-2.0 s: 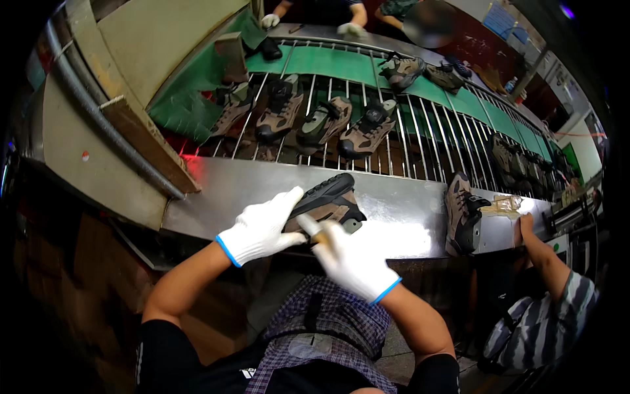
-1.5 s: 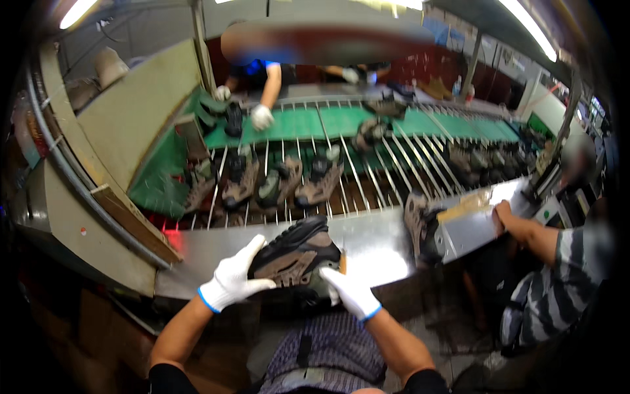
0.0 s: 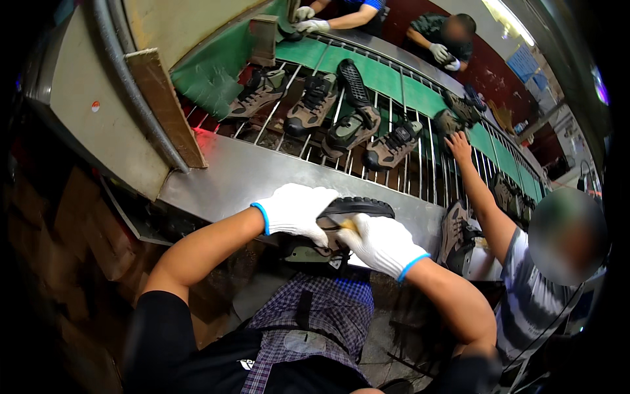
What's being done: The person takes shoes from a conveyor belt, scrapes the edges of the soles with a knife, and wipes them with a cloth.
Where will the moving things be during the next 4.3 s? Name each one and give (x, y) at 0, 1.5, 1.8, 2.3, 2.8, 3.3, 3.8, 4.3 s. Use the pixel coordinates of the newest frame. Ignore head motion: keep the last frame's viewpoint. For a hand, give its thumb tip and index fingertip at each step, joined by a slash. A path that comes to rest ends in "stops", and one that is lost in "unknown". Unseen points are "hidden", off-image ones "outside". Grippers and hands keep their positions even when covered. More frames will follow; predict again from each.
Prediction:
brown hiking shoe: (340, 229) (326, 223) (322, 190) (391, 238) (377, 258) (443, 169) stops
wooden-handled knife: (343, 226) hidden (405, 232) stops
black rubber sole: (352, 83) (352, 83) (352, 83) (352, 83) (352, 83) (352, 83) (355, 85) (379, 92)
left hand: (322, 245)/(331, 202) (282, 265)/(261, 227) (304, 214)/(275, 165) (407, 288)/(425, 251) (359, 301)/(386, 289) (321, 152)/(326, 129) (356, 111)/(362, 103) (370, 130)/(378, 105)
right hand: (341, 237)/(354, 234) (387, 229)/(397, 203) (347, 235)/(361, 198) (442, 253)/(447, 231) (409, 297)/(393, 275) (378, 230)/(383, 219) (339, 257)/(345, 250) (350, 240)/(354, 236)

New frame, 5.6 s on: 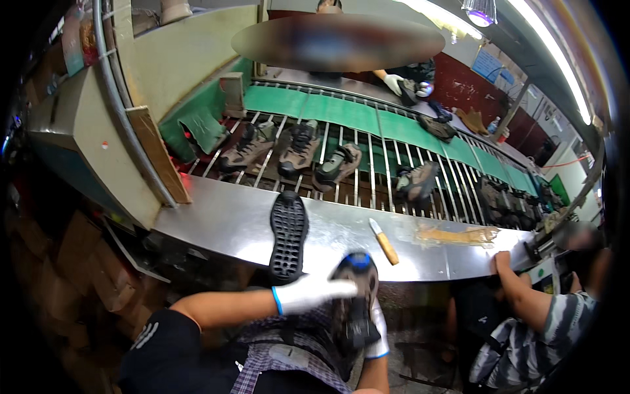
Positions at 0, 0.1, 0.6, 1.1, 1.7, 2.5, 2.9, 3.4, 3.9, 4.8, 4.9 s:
brown hiking shoe with blue-marked toe: (354, 300) (347, 323) (340, 310) (335, 329) (323, 334) (323, 336) (323, 338) (321, 333) (318, 329) (341, 346) (341, 340)
black rubber sole: (288, 236) (288, 236) (289, 239) (305, 291) (306, 293) (306, 299) (307, 300) (319, 277) (307, 292) (317, 305) (314, 307)
left hand: (355, 288)/(355, 266) (340, 298)/(339, 273) (302, 200)/(306, 188) (340, 269)/(341, 266) (333, 273)/(332, 280) (339, 278)/(334, 288) (338, 282)/(333, 288) (327, 282)/(337, 271) (304, 289)/(311, 282) (342, 290)/(361, 285) (338, 290)/(359, 285)
right hand: (383, 302)/(364, 293) (367, 309)/(336, 308) (363, 303)/(325, 296) (359, 320)/(326, 313) (347, 322)/(306, 320) (351, 321)/(307, 321) (347, 324)/(310, 321) (342, 322)/(314, 320) (335, 327)/(305, 321) (368, 334)/(320, 331) (371, 333)/(322, 328)

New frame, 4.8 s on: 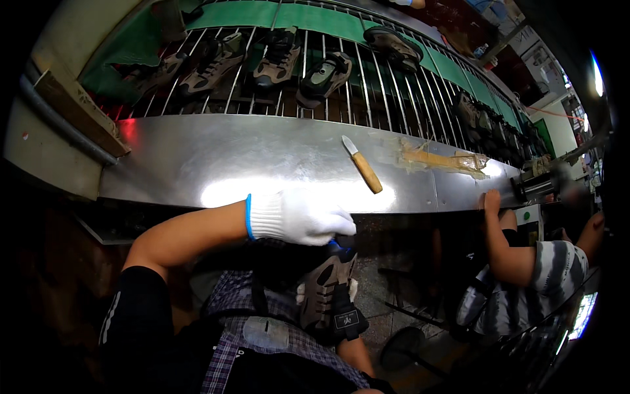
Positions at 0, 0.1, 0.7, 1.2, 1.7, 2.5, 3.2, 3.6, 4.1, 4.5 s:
brown hiking shoe with blue-marked toe: (331, 293) (330, 286) (335, 293) (341, 303) (343, 302) (344, 305) (324, 294) (312, 264) (249, 264) (246, 256)
black rubber sole: (300, 258) (297, 258) (337, 248) (349, 268) (353, 267) (354, 275) (331, 249) (312, 212) (283, 249) (276, 254)
left hand: (329, 236)/(352, 229) (324, 235)/(348, 227) (306, 266)/(346, 228) (322, 276)/(367, 243) (327, 277)/(369, 248) (326, 284)/(369, 248) (331, 277)/(365, 239) (313, 246)/(327, 186) (245, 233)/(263, 194) (245, 233)/(260, 198)

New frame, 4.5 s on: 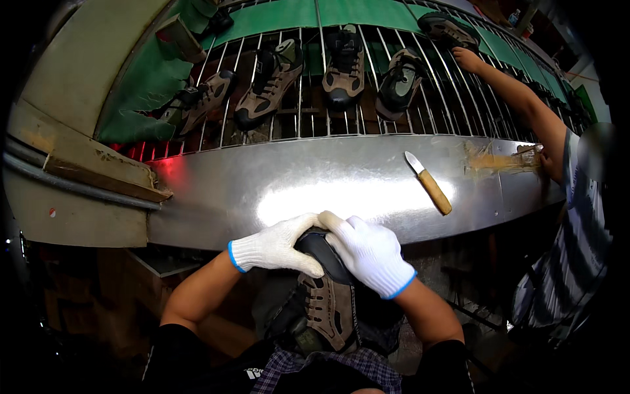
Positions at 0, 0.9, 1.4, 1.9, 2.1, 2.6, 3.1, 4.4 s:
brown hiking shoe with blue-marked toe: (323, 295) (325, 300) (322, 305) (329, 304) (322, 313) (332, 282) (349, 311) (376, 291)
black rubber sole: (354, 291) (359, 303) hidden hidden hidden (351, 269) hidden (379, 319)
left hand: (321, 273)/(331, 230) (341, 227)/(334, 232) (341, 225)/(330, 235) (294, 208)/(321, 212) (271, 209)/(309, 195) (301, 275)/(312, 233) (354, 316)/(359, 263) (368, 333)/(364, 308)
right hand: (331, 240)/(326, 216) (359, 244)/(351, 226) (351, 300)/(357, 253) (315, 284)/(322, 230) (303, 293)/(304, 214) (432, 295)/(387, 252) (354, 283)/(359, 244) (374, 335)/(396, 299)

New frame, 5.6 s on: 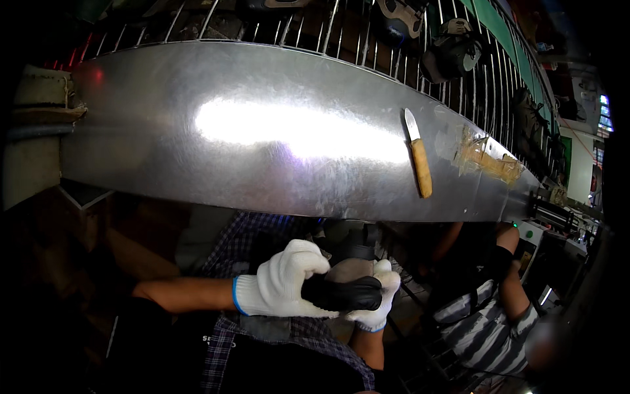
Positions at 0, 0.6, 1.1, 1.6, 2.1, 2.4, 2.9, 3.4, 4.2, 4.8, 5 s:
wooden-handled knife: (418, 154) (418, 154) (418, 154) (418, 154) (418, 154) (418, 154) (417, 150) (257, 234) (377, 182) (199, 344) (158, 335)
brown hiking shoe with blue-marked toe: (350, 268) (288, 324) (298, 335) (317, 218) (318, 205) (298, 196) (317, 203) (316, 170) (305, 171) (164, 262) (147, 241)
black rubber sole: (343, 294) (289, 353) (300, 360) (373, 177) (353, 157) (309, 157) (333, 162) (320, 126) (310, 130) (98, 190) (124, 187)
left hand: (337, 314)/(330, 265) (307, 290)/(308, 292) (301, 307)/(305, 311) (332, 288)/(378, 302) (338, 268)/(374, 248) (346, 259)/(370, 253) (276, 213)/(275, 116) (273, 202)/(267, 110) (258, 211)/(256, 117) (84, 269)/(72, 157) (79, 226)/(65, 180)
right hand: (342, 322)/(370, 282) (282, 354)/(304, 326) (296, 364)/(333, 304) (425, 214)/(408, 164) (416, 207)/(415, 166) (386, 194)/(405, 161) (426, 170)/(429, 152) (268, 258)/(299, 232) (344, 191)/(340, 191) (224, 318)/(208, 306) (176, 313)/(140, 299)

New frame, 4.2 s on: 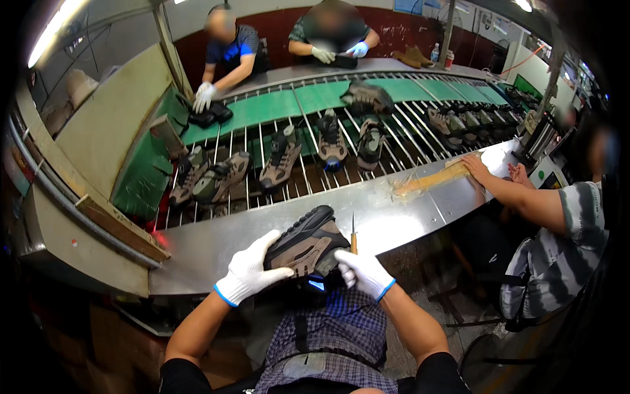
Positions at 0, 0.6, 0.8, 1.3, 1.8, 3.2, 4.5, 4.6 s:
wooden-handled knife: (353, 241) (259, 331) (232, 347) (259, 272) (272, 220) (241, 267) (306, 219) (305, 219)
brown hiking shoe with blue-marked toe: (307, 250) (247, 263) (236, 282) (266, 240) (272, 246) (256, 243) (263, 248) (258, 249)
black rubber sole: (299, 230) (225, 240) (225, 259) (260, 223) (267, 213) (249, 226) (248, 232) (244, 235)
left hand: (290, 274)/(273, 232) (216, 259)/(211, 236) (198, 278)/(188, 263) (240, 252)/(226, 241) (274, 249)/(256, 221) (251, 276)/(213, 235) (295, 229)/(276, 202) (292, 229)/(274, 205)
right hand: (335, 254)/(338, 258) (277, 314)/(264, 285) (251, 333)/(229, 317) (281, 277)/(271, 259) (283, 229)/(295, 215) (264, 276)/(255, 256) (312, 227)/(312, 209) (314, 227)/(313, 209)

